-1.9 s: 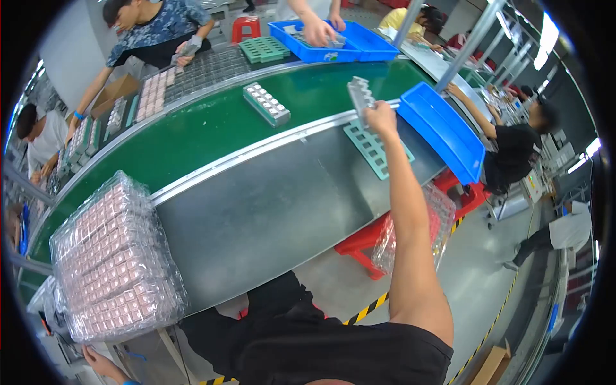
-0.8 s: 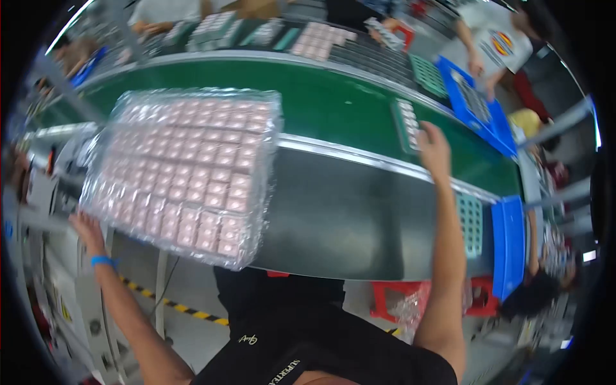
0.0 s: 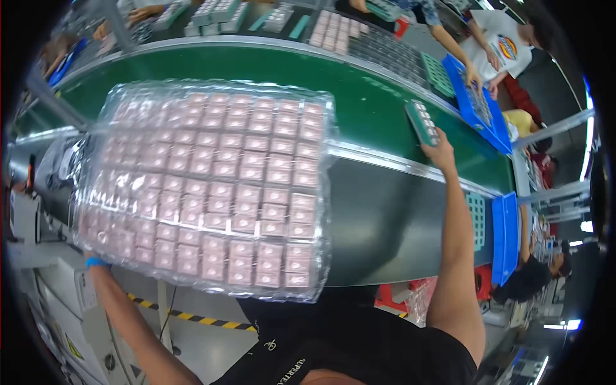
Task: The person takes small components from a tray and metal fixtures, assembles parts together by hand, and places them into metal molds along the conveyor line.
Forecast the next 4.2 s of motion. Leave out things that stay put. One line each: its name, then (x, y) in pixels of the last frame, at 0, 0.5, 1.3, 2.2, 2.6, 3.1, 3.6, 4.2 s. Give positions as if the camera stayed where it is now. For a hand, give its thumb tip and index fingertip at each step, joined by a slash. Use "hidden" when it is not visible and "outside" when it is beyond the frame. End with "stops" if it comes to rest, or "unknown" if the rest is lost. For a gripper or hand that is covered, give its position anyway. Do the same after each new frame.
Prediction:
stack of clear plastic trays with pink parts: (207, 188) (220, 168) (220, 167) (235, 167) (233, 173) (233, 174) (235, 179) (233, 180)
metal fixture loaded with small parts: (424, 123) (440, 202) (423, 270) (400, 213) (391, 218) (394, 217) (384, 220) (396, 226)
narrow green cover strip: (416, 124) (431, 200) (411, 267) (389, 209) (379, 211) (381, 209) (399, 219) (382, 216)
left hand: (78, 214)/(89, 207) (96, 203)/(104, 194) (93, 201)/(104, 191) (95, 186)/(111, 176) (106, 193)/(108, 184) (111, 188)/(116, 178) (112, 186)/(117, 176) (114, 192)/(120, 181)
right hand: (422, 145)/(436, 129) (431, 227)/(453, 211) (350, 230)/(326, 196) (385, 238)/(418, 231) (400, 234)/(396, 228) (409, 238)/(407, 236) (370, 247)/(398, 246) (388, 249)/(396, 250)

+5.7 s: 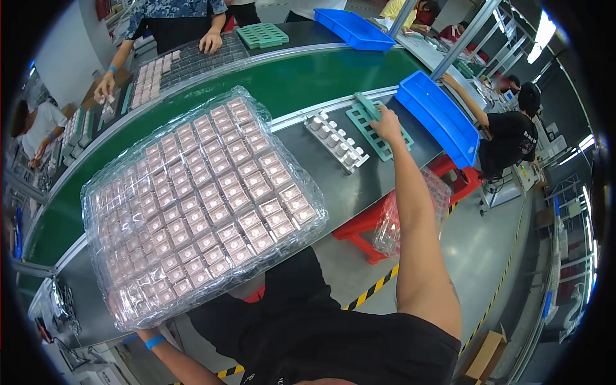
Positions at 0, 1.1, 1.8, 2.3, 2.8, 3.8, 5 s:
metal fixture loaded with small parts: (336, 141) (333, 165) (321, 166) stops
small pink component: hidden hidden hidden hidden hidden (210, 234) (156, 245)
left hand: (127, 284)/(127, 271) (125, 316)/(124, 307) (132, 312)/(133, 305) (138, 319)/(138, 310) outside (218, 321)/(217, 316) (157, 277)/(153, 265)
right hand: (372, 121)/(378, 108) (349, 179)/(350, 166) (359, 174)/(357, 164) (374, 158)/(367, 155) (343, 179)/(337, 170) (213, 225)/(199, 225) (160, 244)/(150, 236)

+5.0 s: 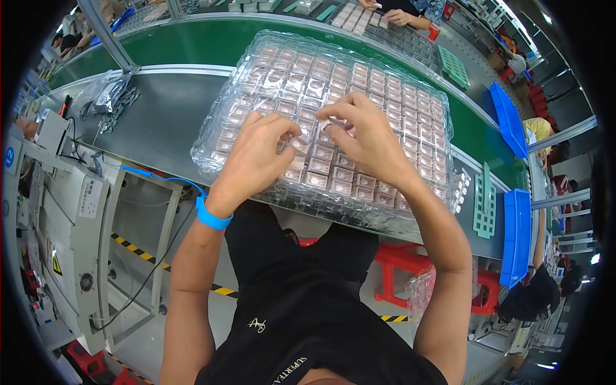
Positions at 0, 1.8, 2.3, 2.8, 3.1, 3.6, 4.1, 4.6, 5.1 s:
small pink component: hidden hidden hidden hidden hidden hidden (457, 210) (459, 211) (482, 195)

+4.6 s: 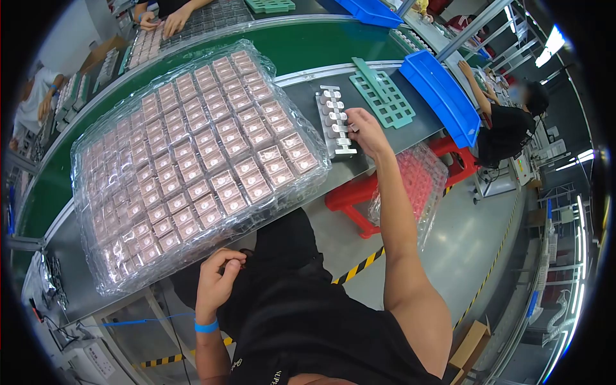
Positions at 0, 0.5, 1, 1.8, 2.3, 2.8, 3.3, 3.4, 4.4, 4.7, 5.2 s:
small pink component: (350, 127) (362, 93) (147, 151) (113, 194) (113, 191) (118, 168) hidden hidden hidden hidden hidden
small pink component: hidden hidden hidden hidden hidden hidden hidden hidden (354, 102) (344, 105) (193, 88)
left hand: (237, 260)/(242, 257) (225, 264)/(230, 257) (167, 295)/(171, 290) (97, 263)/(101, 261) (98, 263)/(101, 262) (98, 263)/(100, 262) (104, 267)/(101, 261) (105, 269)/(99, 262) (106, 268)/(100, 262) (108, 266)/(103, 263) (101, 262)/(102, 261)
right hand: (352, 111)/(346, 112) (367, 89)/(359, 84) (143, 153)/(141, 142) (117, 192)/(111, 188) (115, 189)/(112, 182) (117, 167)/(119, 159) (349, 94)/(350, 94) (348, 123)/(349, 120) (350, 104)/(348, 101) (344, 105)/(344, 103) (195, 81)/(188, 76)

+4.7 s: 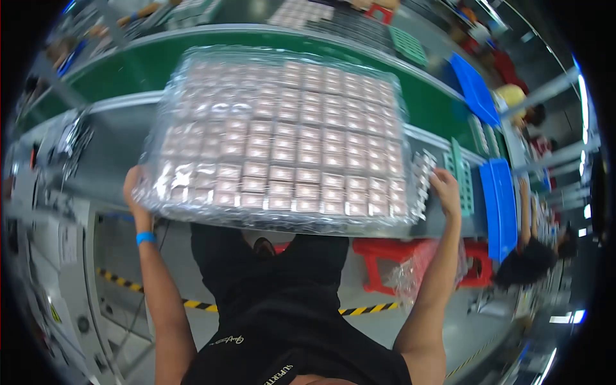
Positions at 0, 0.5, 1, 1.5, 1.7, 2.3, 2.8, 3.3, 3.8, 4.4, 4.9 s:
small pink component: (432, 175) (362, 94) (233, 98) (229, 97) (234, 99) (245, 79) (243, 97) hidden hidden hidden hidden
small pink component: hidden hidden hidden hidden hidden hidden hidden hidden (423, 179) (370, 84) (236, 85)
right hand: (433, 176)/(432, 174) (370, 91)/(363, 81) (234, 94)/(231, 91) (234, 99)/(230, 92) (238, 99)/(235, 90) (244, 88)/(241, 71) (243, 96)/(247, 86) (380, 90)/(380, 83) (421, 183)/(424, 176) (376, 87)/(372, 78) (234, 89)/(239, 83)

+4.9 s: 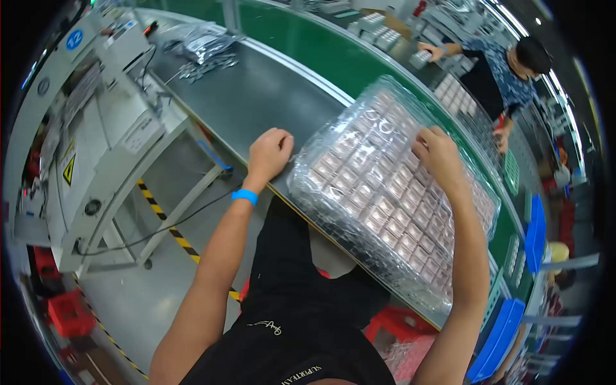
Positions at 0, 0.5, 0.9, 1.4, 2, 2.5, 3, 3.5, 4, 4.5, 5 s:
small pink component: hidden hidden hidden (477, 275) (482, 286) (482, 284) (481, 270) (502, 238) (433, 129) (423, 133) (431, 126)
left hand: (289, 137)/(288, 140) (287, 137)/(286, 138) (273, 136)/(274, 130) (263, 132)/(265, 124) (263, 132)/(266, 124) (266, 135)/(267, 125) (272, 136)/(271, 131) (291, 139)/(289, 140) (289, 136)/(287, 138) stops
right hand: (416, 144)/(421, 142) (448, 157)/(449, 153) (502, 277)/(502, 277) (473, 280)/(476, 277) (490, 282)/(485, 279) (487, 281)/(481, 281) (479, 273)/(484, 270) (504, 242)/(504, 243) (438, 132)/(443, 127) (422, 134)/(423, 132) (431, 125)/(427, 120)

